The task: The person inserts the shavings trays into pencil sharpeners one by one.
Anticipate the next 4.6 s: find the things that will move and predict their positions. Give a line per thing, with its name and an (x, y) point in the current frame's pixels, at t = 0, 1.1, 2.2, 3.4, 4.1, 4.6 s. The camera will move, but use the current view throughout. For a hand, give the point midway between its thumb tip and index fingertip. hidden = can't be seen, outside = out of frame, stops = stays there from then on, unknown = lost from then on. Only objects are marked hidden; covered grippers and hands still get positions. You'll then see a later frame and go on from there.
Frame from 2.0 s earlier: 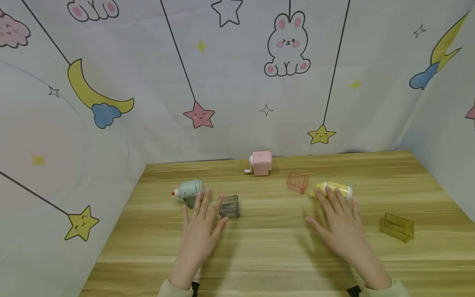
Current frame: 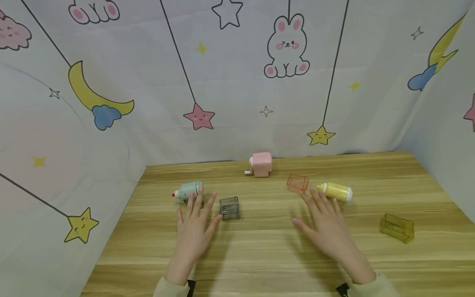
right hand: (291, 203) (280, 203) (268, 202) (256, 205) (250, 205) (243, 205)

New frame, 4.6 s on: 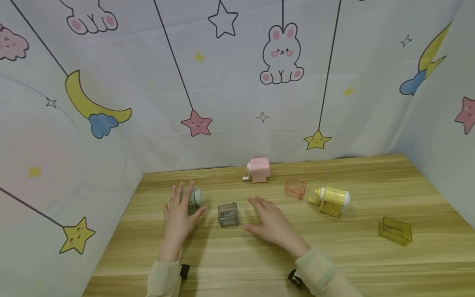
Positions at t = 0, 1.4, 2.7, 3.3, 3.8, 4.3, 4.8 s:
mint green pencil sharpener: (188, 199) (188, 199) (188, 199) (189, 199) (190, 200) (194, 202) (198, 203)
right hand: (242, 210) (230, 212) (226, 211) stops

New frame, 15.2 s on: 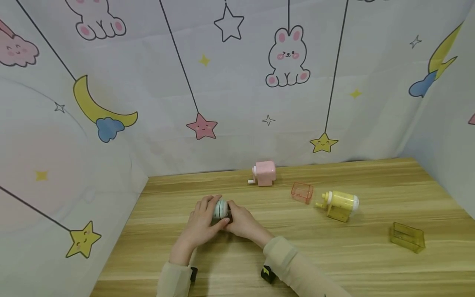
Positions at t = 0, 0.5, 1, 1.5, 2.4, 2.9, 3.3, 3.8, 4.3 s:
gray transparent shavings tray: (229, 216) (232, 218) (235, 218) (236, 220) (228, 226) stops
left hand: (222, 205) (221, 205) (220, 204) (219, 204) (222, 199) (229, 197) (233, 195) (237, 193) (242, 190)
right hand: (219, 213) (218, 213) (221, 214) (224, 214) (234, 212) (243, 210) (249, 209) (254, 207) (260, 205)

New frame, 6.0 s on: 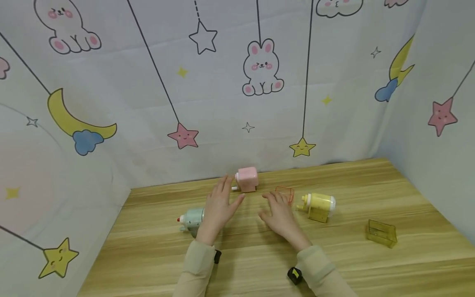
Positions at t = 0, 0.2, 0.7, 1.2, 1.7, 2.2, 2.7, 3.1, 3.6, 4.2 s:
left hand: (235, 184) (236, 183) (238, 181) (241, 178) (243, 176) stops
right hand: (256, 202) (259, 201) (263, 198) (270, 196) (274, 195) (276, 194) (278, 193) (281, 193) stops

